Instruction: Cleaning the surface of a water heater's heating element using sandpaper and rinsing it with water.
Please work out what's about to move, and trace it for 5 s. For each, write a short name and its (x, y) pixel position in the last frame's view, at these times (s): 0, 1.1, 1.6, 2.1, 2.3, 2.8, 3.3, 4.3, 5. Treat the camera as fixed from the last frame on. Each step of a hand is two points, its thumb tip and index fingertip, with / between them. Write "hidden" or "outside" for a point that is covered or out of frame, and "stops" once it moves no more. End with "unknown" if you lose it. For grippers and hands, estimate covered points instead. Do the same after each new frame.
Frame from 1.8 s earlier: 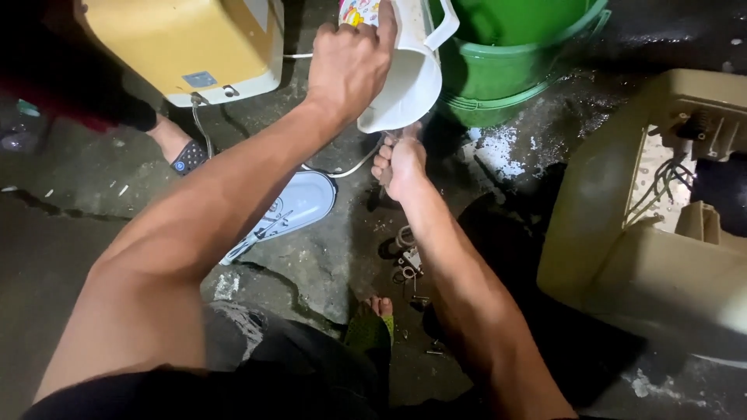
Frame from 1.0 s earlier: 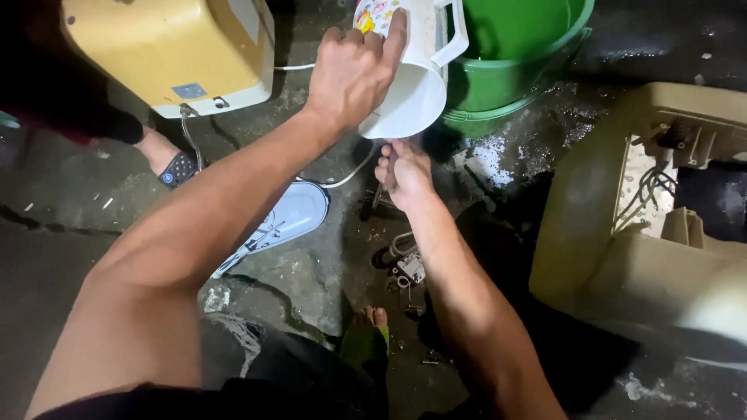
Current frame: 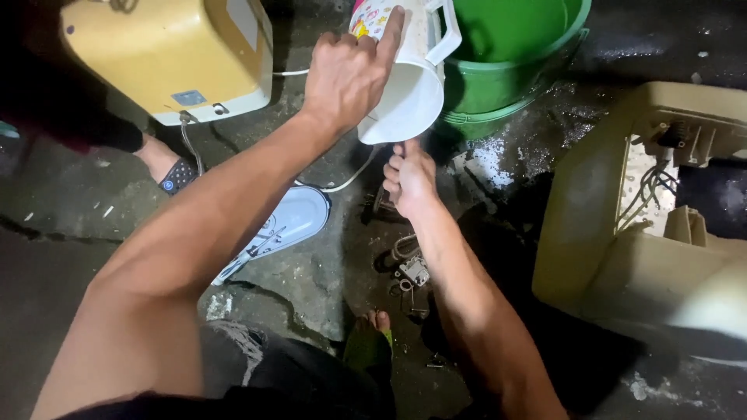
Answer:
white plastic pitcher: (405, 72) (429, 83) (445, 85) (438, 75) (427, 82) (451, 75) (467, 85) hidden hidden
folded reddish sandpaper: hidden (496, 11) (515, 10) (524, 35) (527, 44) hidden hidden hidden (473, 263)
left hand: (379, 56)/(392, 1) (402, 163)/(412, 166) (408, 136)/(413, 146) (391, 43)/(387, 46) (385, 62)/(383, 30) (398, 58)/(416, 6) (419, 67)/(450, 16) (438, 82)/(431, 85) (469, 176)/(460, 169)
right hand: (411, 131)/(400, 152) (444, 47)/(485, 24) (467, 38)/(509, 23) unknown

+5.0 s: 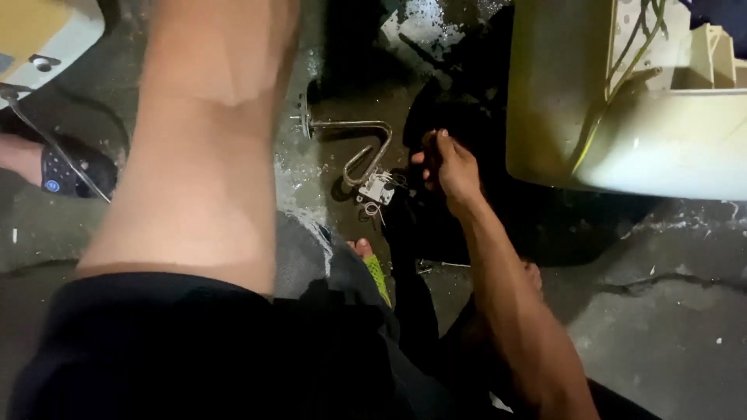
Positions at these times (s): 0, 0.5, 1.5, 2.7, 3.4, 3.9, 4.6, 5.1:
metal heating element: (354, 140) (354, 140) (304, 50) outside outside outside outside outside
folded reddish sandpaper: (431, 154) (424, 150) (412, 35) outside outside outside outside (285, 5)
left hand: (391, 43)/(377, 37) (383, 62)/(366, 51) (320, 113)/(309, 78) outside outside outside outside outside
right hand: (443, 129)/(429, 142) (436, 122)/(421, 130) outside outside outside outside outside outside

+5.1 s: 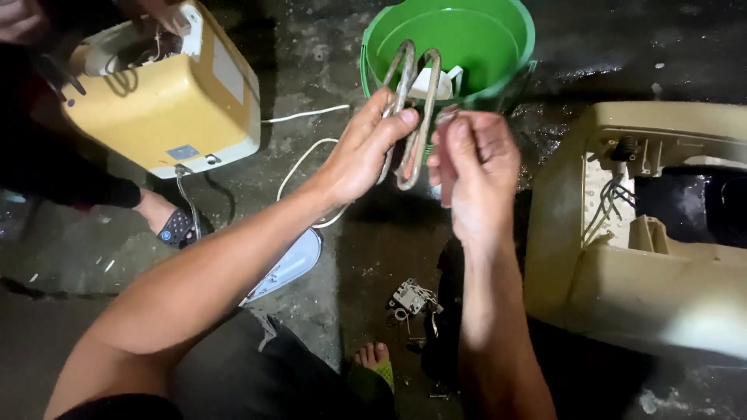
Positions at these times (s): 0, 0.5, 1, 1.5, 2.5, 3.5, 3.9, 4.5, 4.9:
metal heating element: (411, 107) (408, 114) (416, 98) (406, 111) (413, 108) (426, 97) (426, 105) (412, 123) (422, 124)
folded reddish sandpaper: (446, 161) (441, 77) (417, 119) (497, 82) (479, 161) (428, 136) (437, 137) (427, 133) (433, 137)
left hand: (414, 108)/(416, 120) (400, 104)/(424, 111) (397, 86)/(418, 108) (405, 101)/(417, 109) (410, 99)/(422, 136) (411, 99)/(421, 150) (412, 102)/(427, 139) (396, 80)/(414, 109) (411, 94)/(430, 117)
right hand: (462, 121)/(459, 122) (436, 79)/(449, 81) (409, 114)/(432, 128) (501, 52)/(509, 69) (429, 164)/(442, 144) (436, 129)/(432, 128) (456, 115)/(448, 122) (429, 128)/(434, 126) (441, 109)/(440, 115)

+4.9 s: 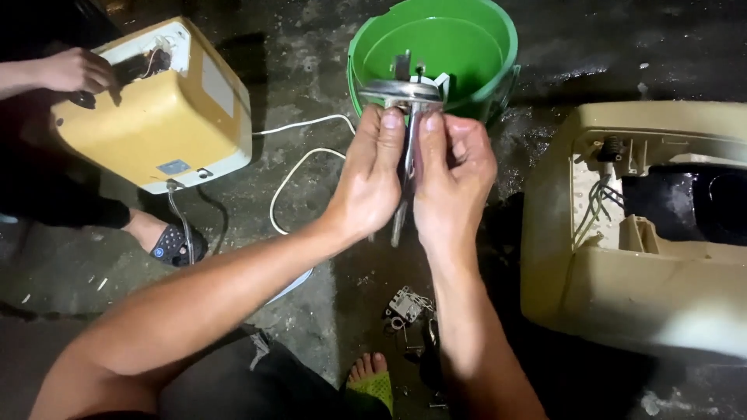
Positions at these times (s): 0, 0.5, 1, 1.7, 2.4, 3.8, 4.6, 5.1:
metal heating element: (405, 140) (400, 141) (399, 141) (406, 132) (408, 136) (405, 138) (367, 121) (421, 114)
folded reddish sandpaper: (417, 152) (407, 182) (402, 188) (464, 189) (427, 201) (418, 138) (404, 228) (438, 208)
left hand: (393, 112)/(413, 132) (393, 117)/(407, 142) (393, 119)/(403, 146) (383, 85)/(406, 118) (396, 88)/(410, 123) (389, 107)/(401, 124) (337, 74)/(366, 102) (387, 117)/(430, 167)
right hand: (423, 125)/(423, 130) (418, 135)/(413, 145) (417, 130)/(407, 147) (485, 146)/(475, 147) (433, 162)/(430, 165) (416, 133)/(420, 146) (407, 195)/(409, 191) (468, 167)/(455, 168)

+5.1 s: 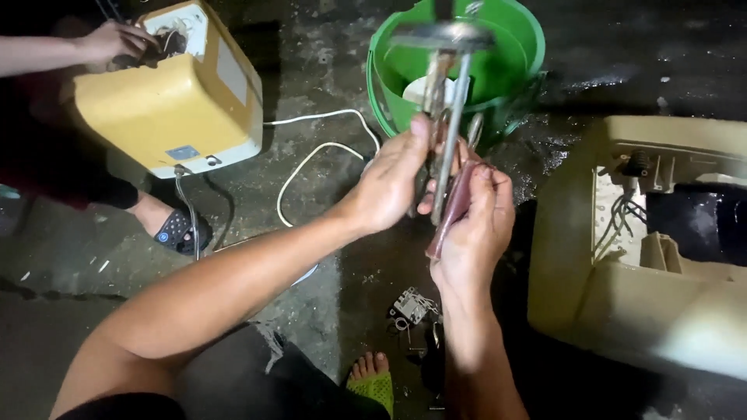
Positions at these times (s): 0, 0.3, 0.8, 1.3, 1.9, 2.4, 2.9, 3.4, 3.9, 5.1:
metal heating element: (445, 111) (431, 87) (431, 74) (429, 74) (463, 93) (469, 104) (475, 113) (474, 116) (472, 120) (480, 134)
folded reddish sandpaper: (453, 208) (457, 198) (456, 205) (429, 191) (442, 177) (458, 173) (464, 186) (477, 158) (477, 151) (477, 175)
left hand: (411, 111)/(449, 165) (409, 101)/(428, 157) (413, 87)/(415, 150) (413, 91)/(412, 152) (446, 121)/(438, 159) (456, 137)/(435, 173) (459, 148)/(434, 182) (456, 155)/(431, 188) (452, 157)/(428, 186) (447, 148)/(442, 174)
right hand: (487, 168)/(472, 168) (488, 155)/(477, 159) (478, 157)/(473, 158) (443, 144)/(449, 151) (461, 136)/(470, 159) (471, 143)/(477, 143) (476, 141)/(480, 149) (484, 124)/(491, 129) (483, 127)/(488, 132) (493, 148)/(494, 133)

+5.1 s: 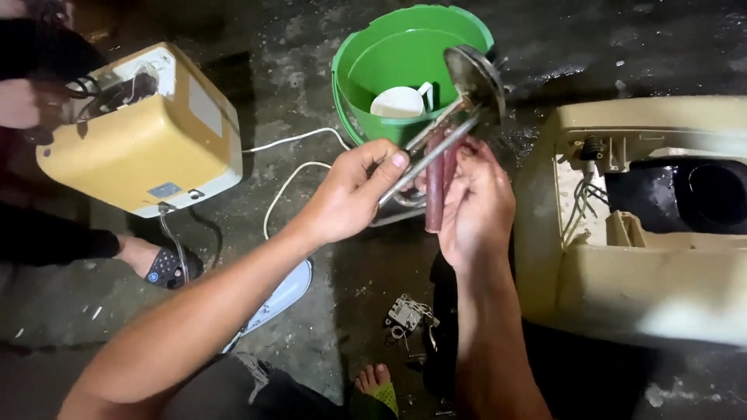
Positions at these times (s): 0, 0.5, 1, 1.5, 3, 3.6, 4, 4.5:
metal heating element: (434, 142) (428, 128) (424, 137) (420, 129) (423, 141) (420, 140) (424, 139) (426, 137)
folded reddish sandpaper: (438, 181) (430, 158) (450, 167) (409, 185) (444, 169) (434, 167) (441, 157) (428, 173)
left hand: (404, 159)/(405, 184) (387, 141)/(383, 157) (391, 135)/(388, 158) (379, 137)/(376, 160) (384, 136)/(384, 161) (386, 135)/(386, 157) stops
right hand: (449, 154)/(448, 140) (430, 170)/(428, 143) (439, 166)/(441, 150) (413, 185)/(407, 167) (426, 166)/(424, 152) (432, 163)/(426, 147) (428, 171)/(428, 148) (422, 172)/(420, 154)

